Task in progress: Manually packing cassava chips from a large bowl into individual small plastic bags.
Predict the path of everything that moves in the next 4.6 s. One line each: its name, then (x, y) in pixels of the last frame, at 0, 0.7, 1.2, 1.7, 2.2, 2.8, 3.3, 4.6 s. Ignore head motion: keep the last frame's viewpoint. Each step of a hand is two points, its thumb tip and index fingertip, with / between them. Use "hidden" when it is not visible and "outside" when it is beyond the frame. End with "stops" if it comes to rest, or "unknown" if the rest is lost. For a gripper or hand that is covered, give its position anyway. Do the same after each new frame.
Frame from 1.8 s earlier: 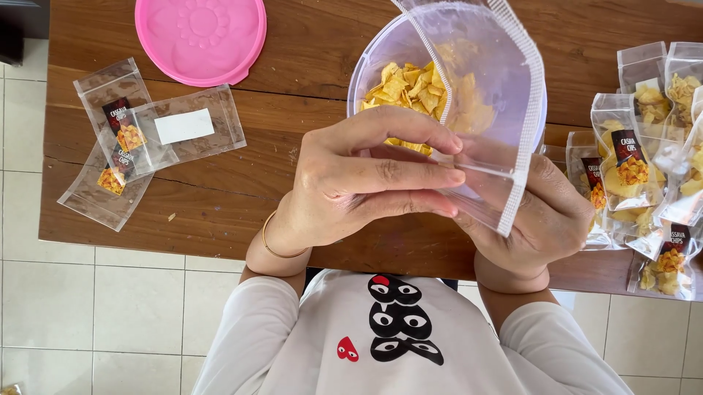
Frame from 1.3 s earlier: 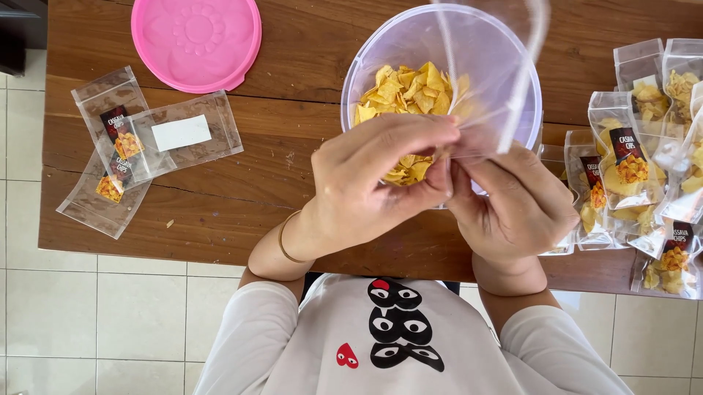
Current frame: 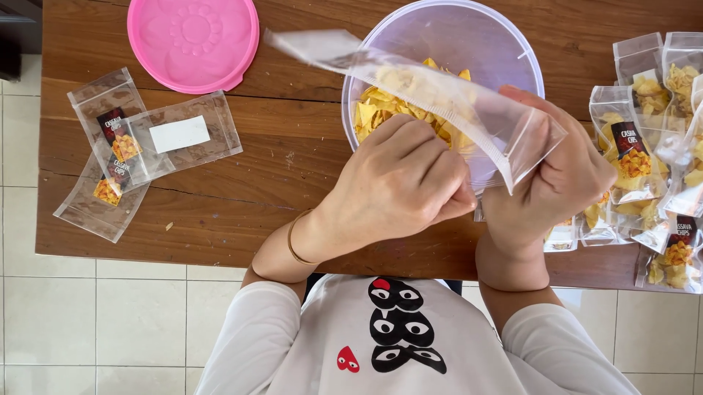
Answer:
clear plastic zip bag: (423, 99) (435, 106) (419, 98) (434, 94) (297, 94) (362, 111) (372, 107) (373, 94)
left hand: (450, 160)/(429, 184) (496, 112)/(494, 69) (445, 71)/(485, 84) (446, 90)/(451, 95) (343, 108)/(257, 41) (379, 150)/(354, 57) (385, 147)/(375, 52) (400, 141)/(374, 40)
right hand: (547, 115)/(510, 130) (469, 125)/(476, 131) (504, 116)/(459, 138) (400, 95)/(410, 74) (427, 112)/(428, 101) (420, 170)/(390, 126) (436, 175)/(412, 132) (501, 72)/(522, 72)

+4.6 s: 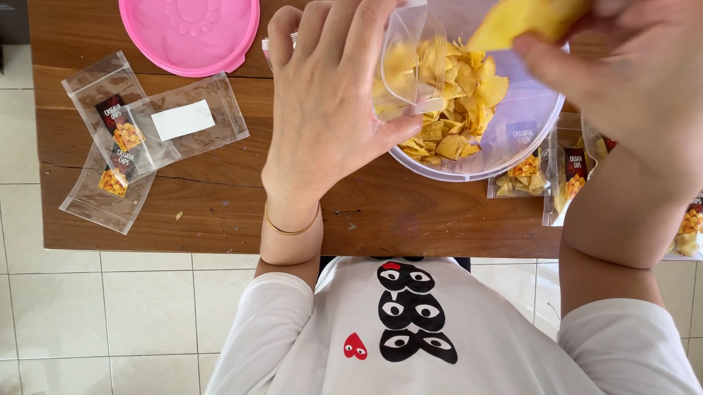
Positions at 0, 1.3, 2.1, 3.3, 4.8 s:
clear plastic zip bag: (390, 64) (396, 54) (395, 62) (417, 65) (401, 62)
pinch of yellow cassava chips: hidden hidden (512, 55) (551, 37) hidden
left hand: (416, 114)/(395, 2) (422, 78)/(368, 11) (416, 94)/(381, 2) (445, 98)/(403, 3) (417, 85)/(376, 0)
right hand: (520, 36)/(544, 35) (456, 68)/(457, 49) (524, 54)/(513, 51) (545, 60)/(584, 32) (453, 111)/(482, 134)

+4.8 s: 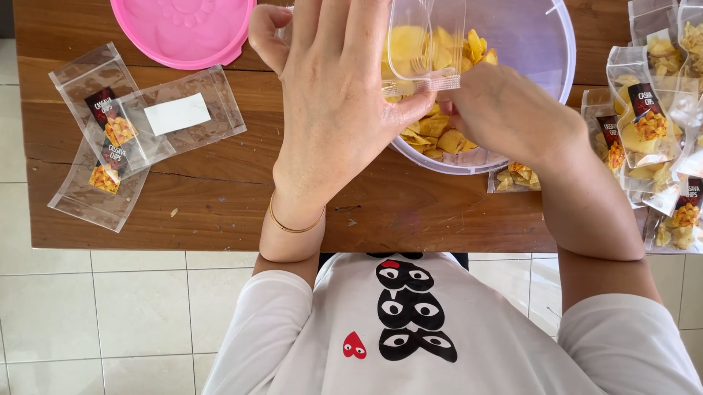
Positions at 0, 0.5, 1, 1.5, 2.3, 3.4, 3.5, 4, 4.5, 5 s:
clear plastic zip bag: (409, 49) (420, 52) (437, 58) (444, 63) (470, 108) (483, 111) (483, 115) (444, 107) (618, 115) (574, 141)
pinch of yellow cassava chips: hidden (559, 23) (460, 62) hidden hidden hidden hidden hidden hidden hidden
left hand: (423, 75)/outside (426, 91)/outside (463, 89)/outside (482, 86)/outside (480, 74)/(484, 58) (484, 54)/(476, 89) (479, 59)/(455, 102) (401, 67)/(398, 97) (332, 73)/outside (535, 214)/(565, 168)
right hand: (456, 104)/(485, 127) (582, 14)/(605, 11) (467, 43)/(464, 43) (432, 95)/(445, 57) (566, 63)/(535, 53) (575, 55)/(514, 84) (574, 60)/(525, 105) (542, 96)/(474, 80) (698, 87)/(659, 103) (624, 113)/(616, 118)

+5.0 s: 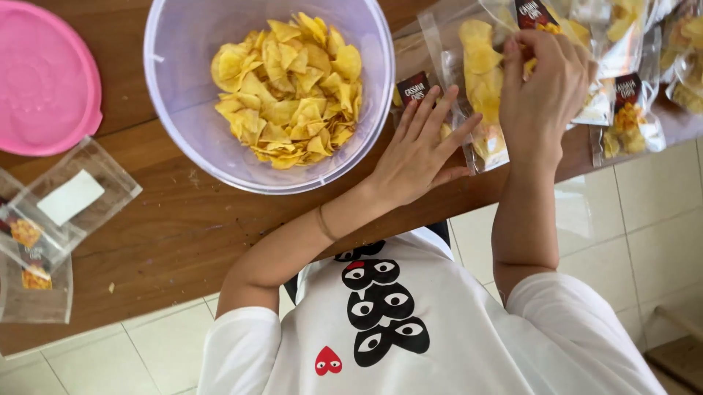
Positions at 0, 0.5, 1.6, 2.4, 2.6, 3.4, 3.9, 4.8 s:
clear plastic zip bag: (481, 82) (449, 86) (449, 86) (449, 86) (449, 86) (449, 86) (449, 86) hidden
clear zip bag with cassava chips label: (69, 199) (69, 199) (22, 287) (179, 91) (153, 140) (161, 158) (112, 133) (155, 129)
left hand: (472, 168)/(478, 116) (363, 240)/(380, 246) outside (138, 253)/(19, 277) (319, 242)/(236, 226) (272, 210)/(231, 196) (263, 138)/(262, 165) (370, 34)/(243, 93)
right hand: (517, 38)/(513, 45) (455, 184)/(460, 178) (343, 239)/(353, 238) (314, 128)/(326, 118) (277, 169)/(278, 153) (289, 166)/(276, 131) (262, 156)/(241, 105) (272, 93)/(354, 119)

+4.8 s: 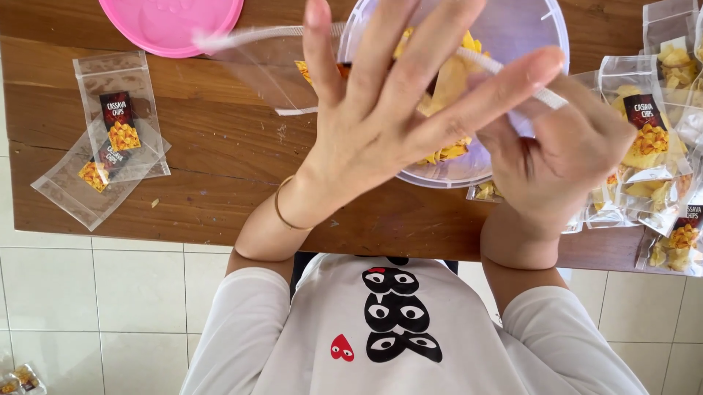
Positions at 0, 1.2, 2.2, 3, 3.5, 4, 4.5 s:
clear zip bag with cassava chips label: (379, 71) (359, 71) (346, 64) (353, 62) (364, 66) (361, 71) (353, 69)
pinch of yellow cassava chips: hidden hidden hidden (482, 51) (449, 64) hidden hidden
left hand: (558, 70)/(525, 73) (383, 58)/outside (381, 63)/(398, 13) (427, 77)/outside (466, 93)/(399, 7) (433, 82)/(388, 30) (417, 80)/(383, 44)
right hand: (481, 84)/(534, 135) (446, 136)/(434, 93) (455, 128)/(481, 133) (463, 49)/(502, 43) (464, 78)/(486, 69) (450, 83)/(437, 74) (447, 134)/(449, 124)

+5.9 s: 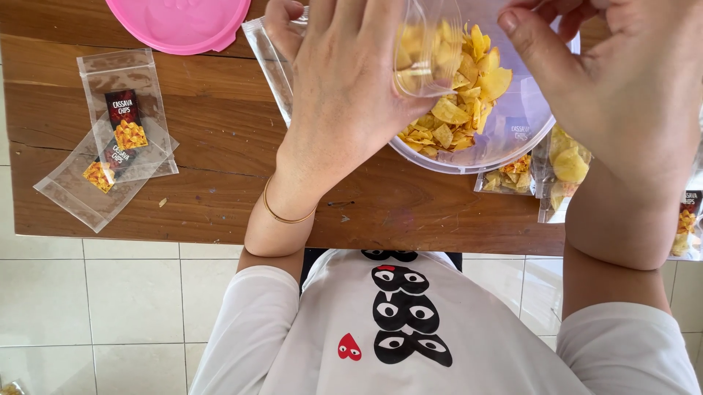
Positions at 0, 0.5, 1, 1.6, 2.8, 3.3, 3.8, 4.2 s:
clear zip bag with cassava chips label: (368, 57) (370, 54) (371, 57) (355, 59) (369, 47) (438, 106) (461, 125) (471, 114)
pinch of yellow cassava chips: hidden hidden (468, 108) (495, 38) hidden hidden hidden hidden
left hand: (445, 87)/outside (438, 80)/(399, 1) (436, 78)/outside (431, 89)/outside (420, 52)/(424, 10) (486, 92)/(464, 25) (479, 75)/(480, 63) (480, 54)/(484, 46)
right hand: (512, 10)/(515, 13) (452, 144)/(431, 120) (487, 104)/(464, 88) (534, 24)/(572, 51) (435, 69)/(420, 74) (438, 187)/(454, 151) (552, 65)/(577, 36) (517, 63)/(573, 19)

